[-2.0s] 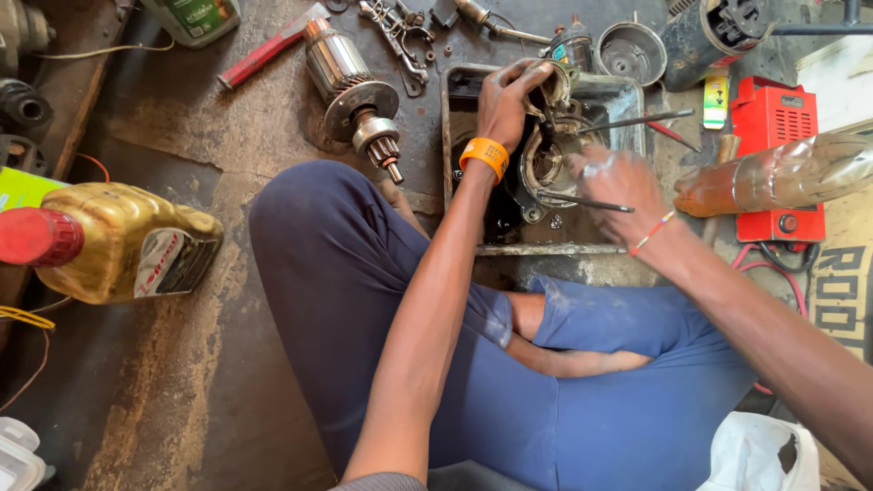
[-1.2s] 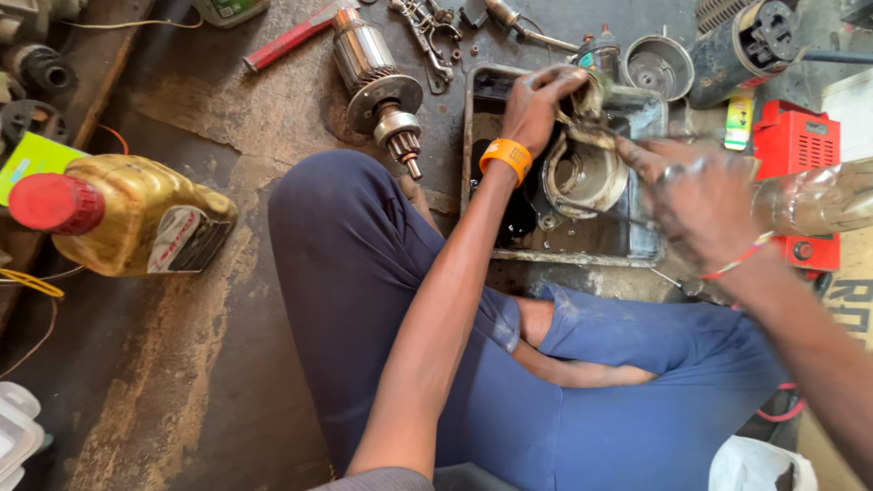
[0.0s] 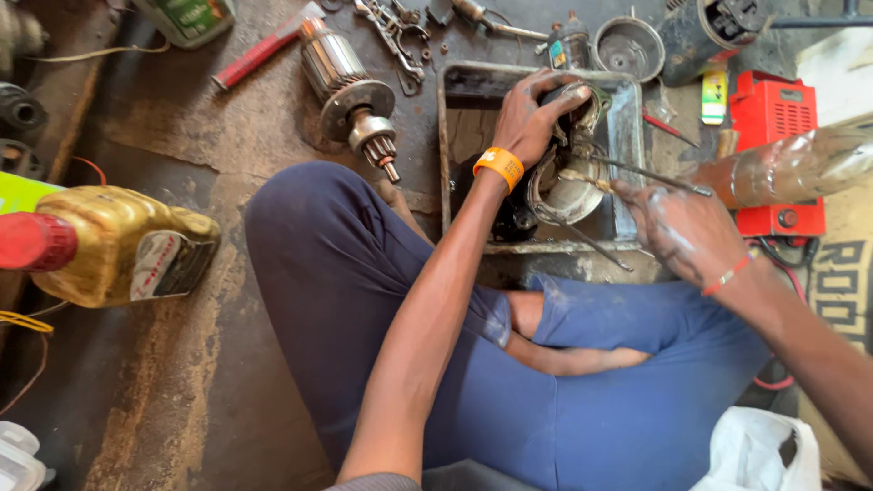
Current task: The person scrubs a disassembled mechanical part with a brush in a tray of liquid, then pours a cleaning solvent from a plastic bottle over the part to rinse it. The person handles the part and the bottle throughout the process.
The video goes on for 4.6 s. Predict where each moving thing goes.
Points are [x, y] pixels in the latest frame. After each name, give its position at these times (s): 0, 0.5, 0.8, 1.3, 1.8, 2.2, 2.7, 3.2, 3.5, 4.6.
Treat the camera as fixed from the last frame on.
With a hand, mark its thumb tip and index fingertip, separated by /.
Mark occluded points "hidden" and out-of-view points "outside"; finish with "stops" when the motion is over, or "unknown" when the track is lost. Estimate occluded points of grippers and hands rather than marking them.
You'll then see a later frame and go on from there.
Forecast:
metal starter motor housing with long bolts: [569, 166] [571, 158] [562, 146] [556, 144] [553, 149] [556, 147] [555, 141] [552, 147] [553, 148] [560, 154]
small wooden-handled brush: [608, 187] [604, 217] [602, 213] [607, 226] [613, 228] [621, 222] [604, 220] [618, 206] [626, 198] [599, 232]
left hand: [580, 95]/[572, 85] [576, 83]/[565, 75] [543, 65]/[542, 65] [529, 62]/[535, 61] [533, 65]/[538, 65] [539, 67]/[540, 66] [539, 65]/[532, 65] [535, 68]/[537, 66] [535, 63]/[530, 62] [532, 78]/[534, 73]
right hand: [626, 231]/[622, 223] [644, 233]/[639, 214] [640, 248]/[622, 220] [656, 254]/[630, 227] [659, 256]/[637, 224] [660, 246]/[653, 226] [651, 246]/[635, 217] [653, 225]/[635, 194] [656, 224]/[639, 193] [632, 256]/[620, 229]

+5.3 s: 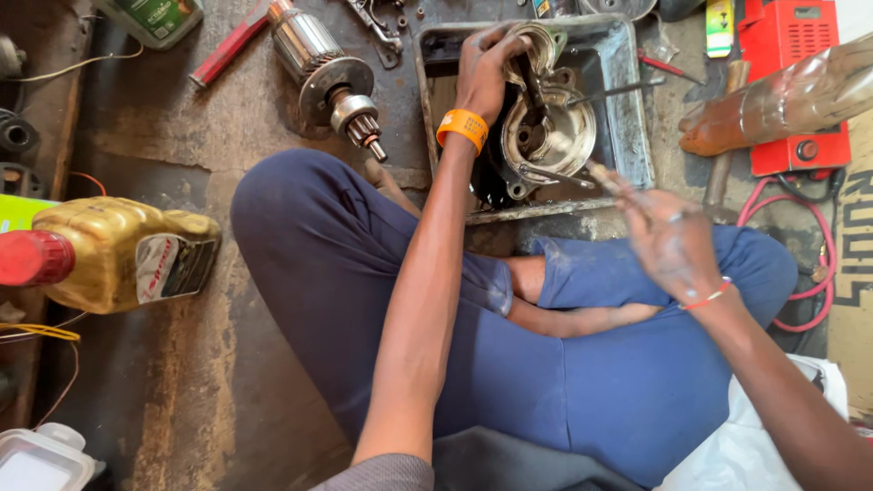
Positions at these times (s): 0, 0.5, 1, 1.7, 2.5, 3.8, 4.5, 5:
metal starter motor housing with long bolts: [546, 120] [551, 117] [561, 117] [548, 114] [555, 132] [540, 126] [519, 162] [524, 166]
small wooden-handled brush: [600, 175] [582, 173] [582, 154] [572, 142] [573, 163] [645, 191] [624, 182] [621, 184]
left hand: [518, 37]/[527, 36] [535, 39]/[541, 34] [558, 40]/[549, 22] [544, 35]/[541, 18] [559, 62]/[562, 48] [508, 57]/[508, 48] [480, 149]/[490, 102] [513, 178]/[500, 108]
right hand: [623, 207]/[616, 179] [599, 185]/[598, 169] [580, 166]/[567, 150] [585, 170]/[581, 175] [583, 184]/[580, 178] [653, 211]/[651, 190] [631, 208]/[634, 189] [627, 211]/[637, 190]

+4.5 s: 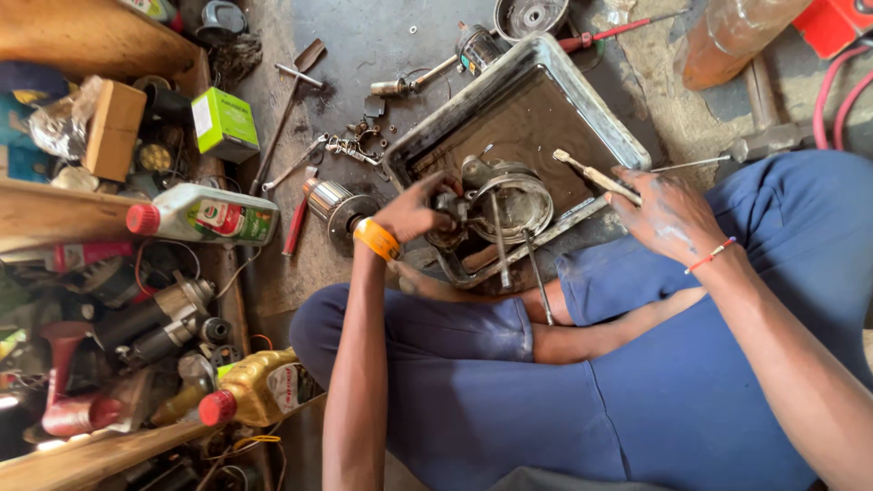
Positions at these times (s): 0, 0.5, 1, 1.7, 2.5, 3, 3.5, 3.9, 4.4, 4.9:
metal starter motor housing with long bolts: [494, 207] [493, 211] [499, 204] [477, 108] [478, 97] [458, 93] [472, 122] [484, 131] [484, 133] [496, 134]
clear plastic bottle of amber solvent: [737, 33] [737, 33] [737, 33] [772, 13] [777, 7] outside outside [690, 56] [584, 100] [583, 106]
left hand: [448, 219]/[448, 175] [476, 232]/[458, 174] [479, 206]/[466, 178] [477, 166]/[441, 121] [470, 161]/[442, 122] [456, 136]/[408, 117] [448, 144]/[453, 148] [470, 145]/[472, 175] [471, 147]/[476, 167] [482, 144]/[469, 158]
right hand: [612, 200]/[619, 175] [613, 203]/[624, 173] [697, 150]/[685, 142] outside/[745, 8] outside outside outside [683, 80]/[698, 51] [531, 139]/[574, 71] [517, 145]/[555, 83]

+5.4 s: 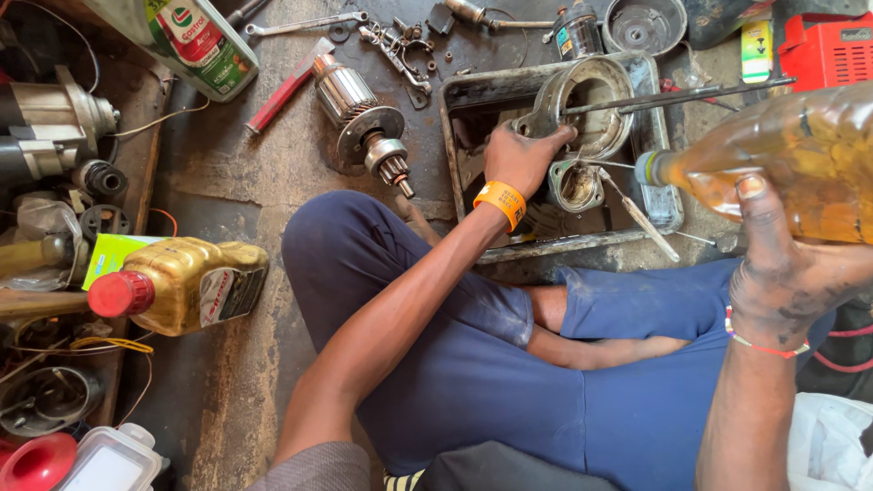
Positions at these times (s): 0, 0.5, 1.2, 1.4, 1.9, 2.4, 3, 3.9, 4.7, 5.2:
metal starter motor housing with long bolts: [581, 125] [583, 124] [584, 124] [584, 122] [587, 117] [618, 70] [589, 131] [595, 138] [589, 140] [589, 147]
clear plastic bottle of amber solvent: [788, 164] [780, 168] [778, 178] [774, 170] [780, 180] [838, 202] [867, 117] [844, 10] outside outside
left hand: [570, 131]/[531, 137] [568, 129]/[537, 129] [571, 129]/[536, 127] [571, 129]/[535, 126] [581, 134]/[542, 111] [593, 130]/[562, 71] [564, 134]/[527, 154] [572, 135]/[556, 166] [566, 136]/[543, 152] [567, 143]/[559, 150]
right hand: [748, 178]/[819, 145] [734, 192]/[815, 146] [707, 205]/[756, 160] [708, 204]/[787, 161] [749, 195]/[810, 171] [845, 213]/[865, 188] outside [843, 57]/[793, 39] outside outside/[845, 24]

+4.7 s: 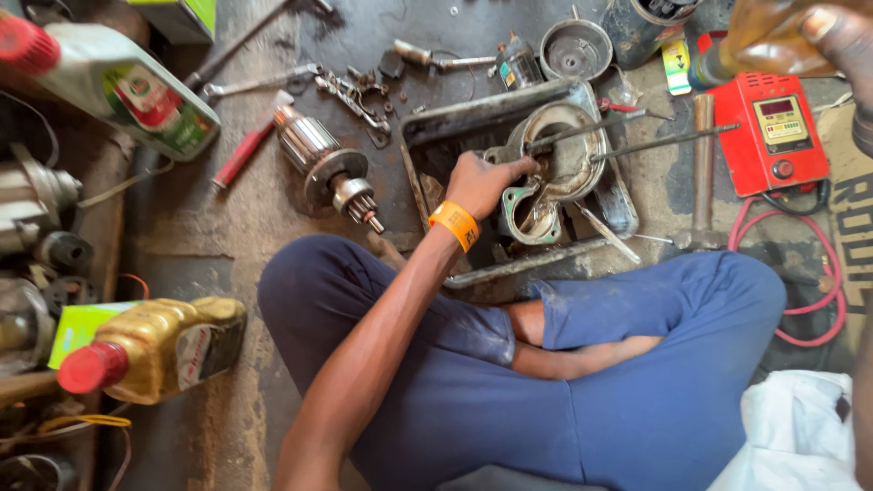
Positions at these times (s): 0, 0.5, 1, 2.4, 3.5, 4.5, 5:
metal starter motor housing with long bolts: [552, 166] [554, 173] [553, 175] [540, 148] [548, 155] [538, 150] [541, 155]
clear plastic bottle of amber solvent: [798, 34] [840, 34] outside [816, 81] [814, 73] outside outside
left hand: [532, 166]/[512, 181] [533, 172]/[527, 179] [535, 175]/[531, 177] [522, 156]/[514, 161] [528, 159]/[509, 164] [516, 160]/[500, 182] [521, 160]/[500, 184]
right hand: [812, 26]/[768, 23] [807, 43]/[755, 49] [843, 16]/[793, 7] [747, 119]/[727, 64] [740, 109]/[770, 51] outside outside

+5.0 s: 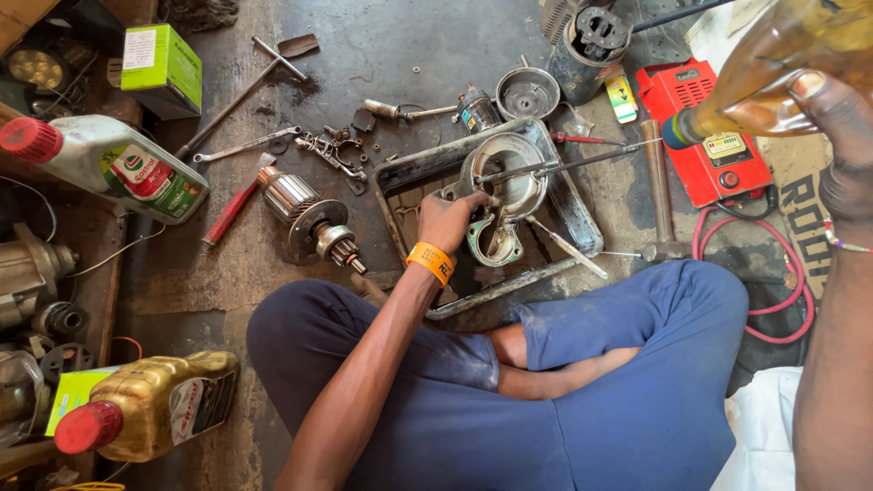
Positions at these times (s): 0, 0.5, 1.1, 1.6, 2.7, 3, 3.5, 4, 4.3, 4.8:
clear plastic bottle of amber solvent: [791, 71] [782, 76] [764, 75] [712, 91] [710, 90] [707, 90] [693, 94] [685, 95] [673, 100] [679, 96]
right hand: [810, 84]/[759, 61] [796, 90]/[750, 62] [788, 91]/[763, 56] [706, 119]/[687, 75] [723, 110]/[692, 91] [715, 115]/[700, 74] [696, 121]/[656, 90] [683, 113]/[680, 83] [654, 119]/[653, 77] [662, 120]/[647, 86]

